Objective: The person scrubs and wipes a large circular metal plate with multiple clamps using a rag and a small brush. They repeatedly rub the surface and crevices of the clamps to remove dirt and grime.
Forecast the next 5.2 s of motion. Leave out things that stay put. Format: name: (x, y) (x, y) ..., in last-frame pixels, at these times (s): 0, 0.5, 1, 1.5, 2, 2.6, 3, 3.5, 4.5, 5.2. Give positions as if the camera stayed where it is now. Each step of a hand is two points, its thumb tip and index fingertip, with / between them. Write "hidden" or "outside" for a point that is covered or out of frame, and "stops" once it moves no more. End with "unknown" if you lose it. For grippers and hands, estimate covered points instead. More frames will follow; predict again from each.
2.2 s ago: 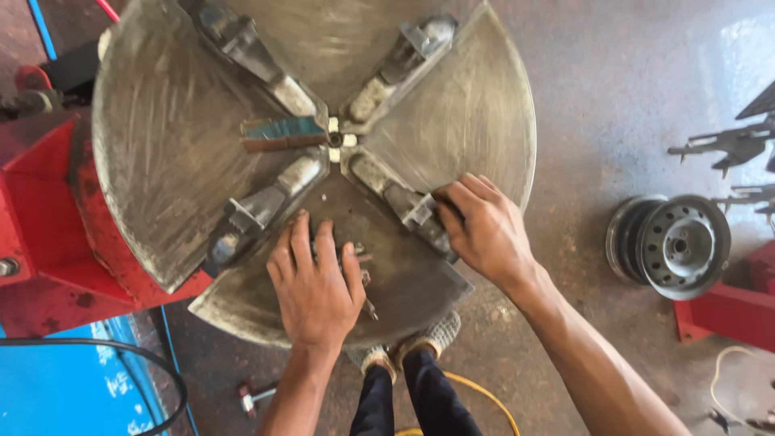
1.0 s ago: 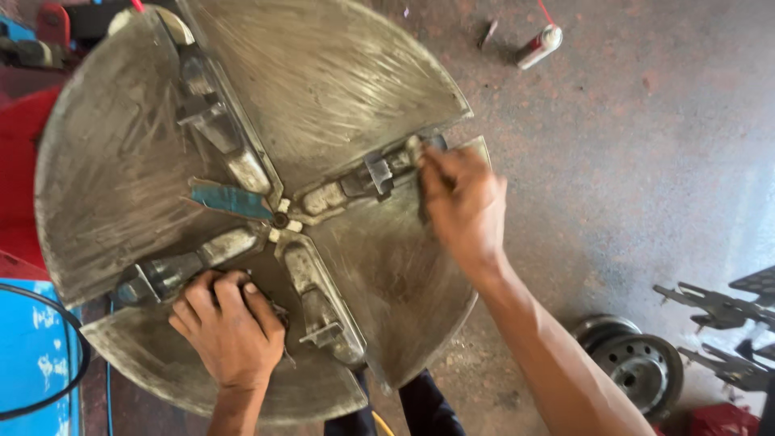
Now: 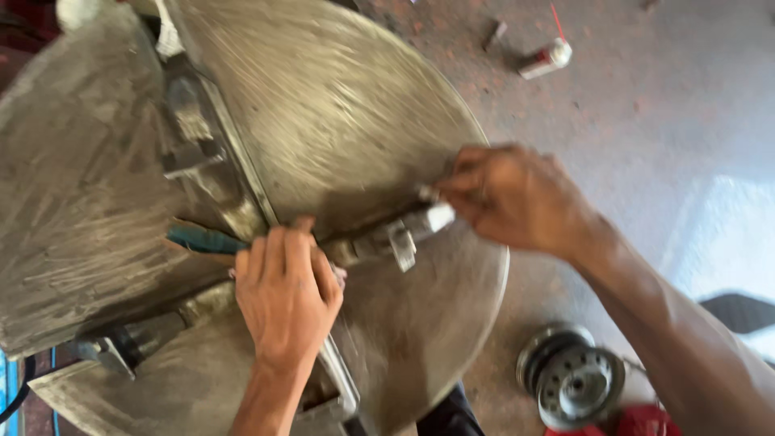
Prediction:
small thin scrubbing tool: (446, 197) (439, 199) (450, 233) (433, 242) (444, 253) (446, 221) (427, 230) (431, 248) (427, 227) (417, 223)
crumpled dirty rag: (291, 274) (293, 274) (291, 276) (236, 271) hidden hidden hidden hidden hidden hidden
small folded abrasive scrap: (426, 193) (421, 200) (437, 215) hidden hidden (426, 198) (409, 211) (412, 220) hidden hidden
right hand: (436, 201)/(427, 196) (425, 209)/(411, 206) (450, 252)/(438, 231) (434, 243)/(439, 220) (441, 236)/(440, 221) (438, 218)/(436, 198) (430, 233)/(425, 212) (418, 250)/(416, 227) (409, 236)/(399, 223) (398, 231)/(388, 221)

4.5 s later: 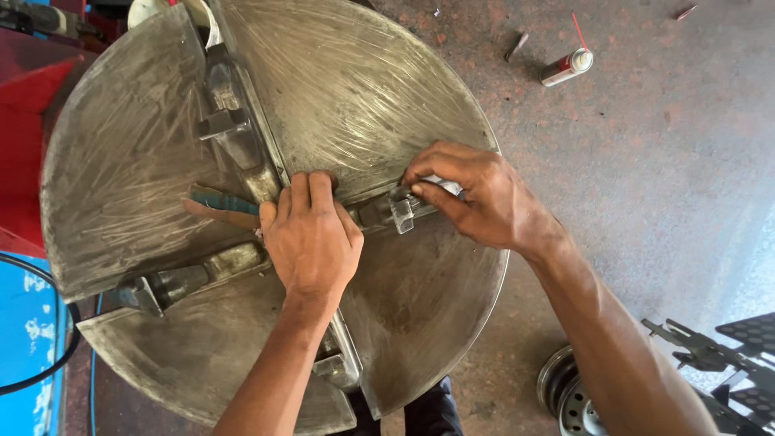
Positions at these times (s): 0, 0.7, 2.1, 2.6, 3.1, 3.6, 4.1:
small thin scrubbing tool: (436, 187) (427, 182) (437, 253) (427, 254) (431, 255) (407, 267) (484, 240)
small folded abrasive scrap: hidden hidden (422, 225) (417, 227) (424, 227) (397, 243) (470, 203)
right hand: (419, 196)/(410, 182) (409, 191)/(399, 180) (428, 235)/(425, 230) (418, 242)/(419, 237) (426, 246)/(429, 237) (411, 261)/(411, 249) (481, 221)/(474, 217)

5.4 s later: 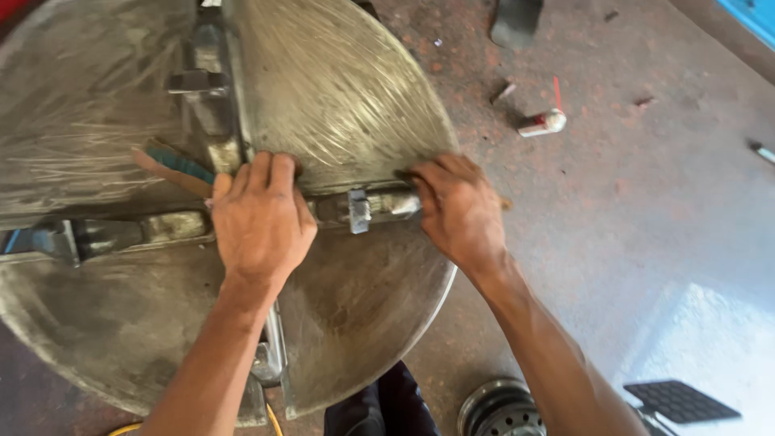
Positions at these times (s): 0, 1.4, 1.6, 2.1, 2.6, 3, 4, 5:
small thin scrubbing tool: (451, 193) (458, 240) (445, 242) (455, 242) (463, 245) (452, 245) (477, 188) (460, 189)
small folded abrasive scrap: hidden hidden hidden hidden hidden hidden (463, 167) (446, 172)
right hand: (427, 182)/(421, 168) (445, 229)/(445, 223) (440, 233)/(443, 225) (441, 225)/(443, 221) (448, 233)/(448, 227) (452, 228)/(453, 223) (473, 180)/(473, 171) (456, 185)/(457, 177)

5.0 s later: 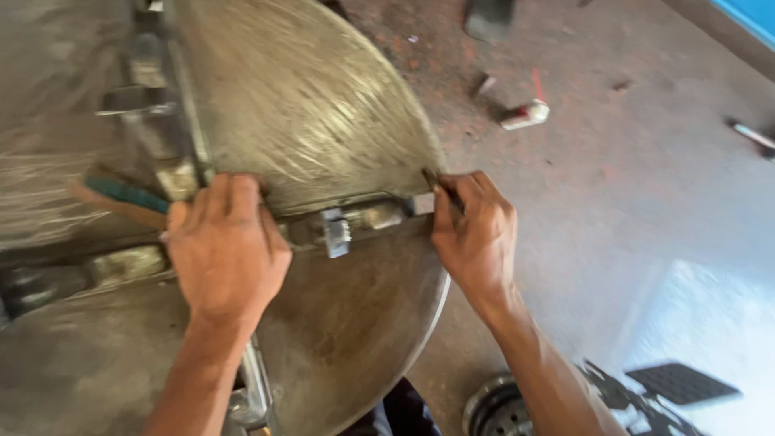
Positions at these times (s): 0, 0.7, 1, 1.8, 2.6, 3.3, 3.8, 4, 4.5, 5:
round metal turntable with clamps: (200, 240) (174, 254) (175, 255) (175, 286) (187, 247) (186, 259) (174, 267) (187, 270) (178, 267) (182, 277)
small thin scrubbing tool: (446, 194) (419, 136) (404, 159) (403, 185) (418, 191) (393, 218) (419, 238) (386, 234) (451, 212) (337, 199)
teal and brown sandpaper strip: (121, 200) (121, 200) (121, 200) (199, 191) (235, 172) (235, 194) (252, 207) (260, 214) (256, 211) (198, 229)
crumpled dirty rag: hidden hidden hidden (203, 239) (220, 221) (223, 241) (225, 252) (231, 257) (227, 255) (224, 268)
small folded abrasive scrap: (430, 177) (394, 122) hidden hidden hidden hidden (393, 234) hidden hidden hidden
left hand: (260, 201)/(261, 189) (254, 236)/(256, 213) (258, 251)/(263, 230) (224, 192)/(169, 193) (248, 178)/(206, 169) (253, 190)/(215, 179) (267, 212)/(231, 192) (277, 222)/(243, 201) (269, 222)/(232, 201) (186, 257)/(185, 269)
right hand: (441, 189)/(442, 181) (406, 152)/(403, 143) (386, 153)/(390, 149) (390, 169)/(390, 163) (413, 192)/(413, 181) (382, 211)/(371, 202) (409, 235)/(399, 223) (368, 251)/(349, 238) (438, 247)/(389, 243) (337, 235)/(298, 231)

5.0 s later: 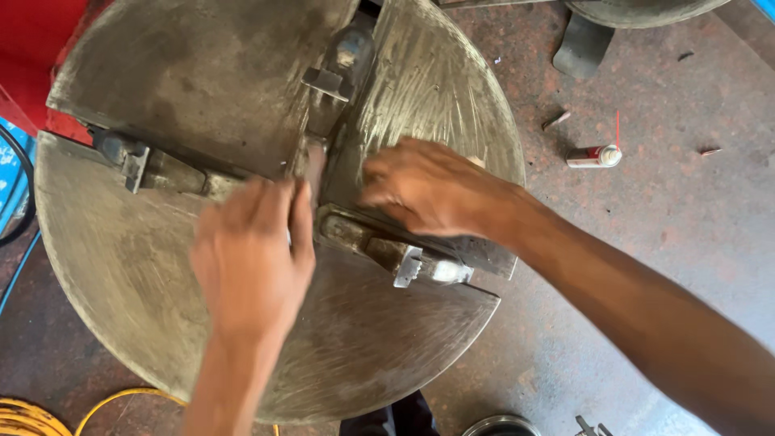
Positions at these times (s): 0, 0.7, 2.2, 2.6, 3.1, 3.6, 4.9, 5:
round metal turntable with clamps: (291, 203) (295, 202) (294, 233) stops
small thin scrubbing tool: (418, 184) (516, 121) (484, 192) (476, 224) (468, 119) (443, 211) (391, 168) (393, 122)
teal and brown sandpaper strip: (312, 170) (347, 267) (354, 281) (351, 281) (352, 284) (348, 283) (357, 285) (359, 289)
small folded abrasive scrap: hidden hidden hidden (435, 233) (416, 226) (398, 220) (370, 130) (368, 122)
left hand: (301, 187)/(293, 198) (333, 183)/(320, 182) (314, 198)/(307, 199) (311, 202)/(302, 201) (314, 206)/(305, 204) (312, 205)/(304, 205) (323, 213)/(306, 203) (327, 216)/(308, 206)
right hand: (408, 216)/(376, 203) (487, 134)/(484, 127) (467, 193)/(469, 197) (464, 189)/(449, 205) (443, 144)/(442, 144) (433, 168)/(431, 167) (376, 175)/(361, 165) (392, 138)/(378, 134)

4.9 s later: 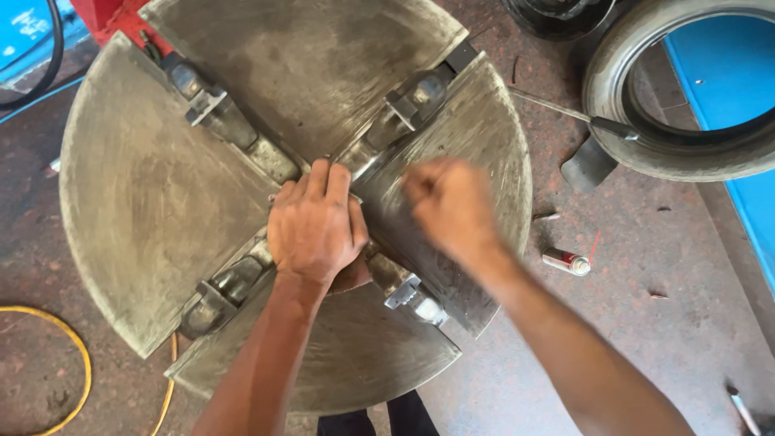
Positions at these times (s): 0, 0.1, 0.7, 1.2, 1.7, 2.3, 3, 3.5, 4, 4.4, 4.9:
round metal turntable with clamps: (312, 201) (312, 201) (312, 201) (312, 201) (312, 201) (325, 211) (327, 227) stops
small thin scrubbing tool: (426, 189) (446, 151) (408, 190) (414, 218) (481, 273) (438, 215) (454, 251) (471, 258) (522, 324) (499, 358) (482, 211)
teal and brown sandpaper strip: (351, 276) (350, 282) (362, 309) (356, 313) (354, 314) (345, 323) (336, 312) (341, 318) (345, 392) stops
crumpled dirty rag: hidden hidden hidden hidden hidden hidden hidden hidden (492, 311) (396, 265) (334, 225)
small folded abrasive scrap: (428, 148) (429, 141) (358, 198) hidden hidden (392, 221) (392, 242) stops
left hand: (351, 198)/(341, 182) (352, 203)/(341, 186) (338, 259)/(327, 232) (333, 257)/(325, 228) (331, 257)/(322, 229) (331, 262)/(330, 231) (328, 251)/(328, 227) (322, 250)/(329, 221) (514, 323)/(485, 287) (428, 267)/(423, 268) (331, 256)/(313, 221)
right hand: (412, 188)/(401, 173) (439, 164)/(427, 155) (390, 210)/(368, 197) (405, 232)/(376, 222) (478, 300)/(427, 292) (411, 220)/(397, 209) (443, 262)/(422, 244) (464, 268)/(465, 251) (499, 329)/(490, 303) (505, 371)/(505, 373) (482, 212)/(478, 196)

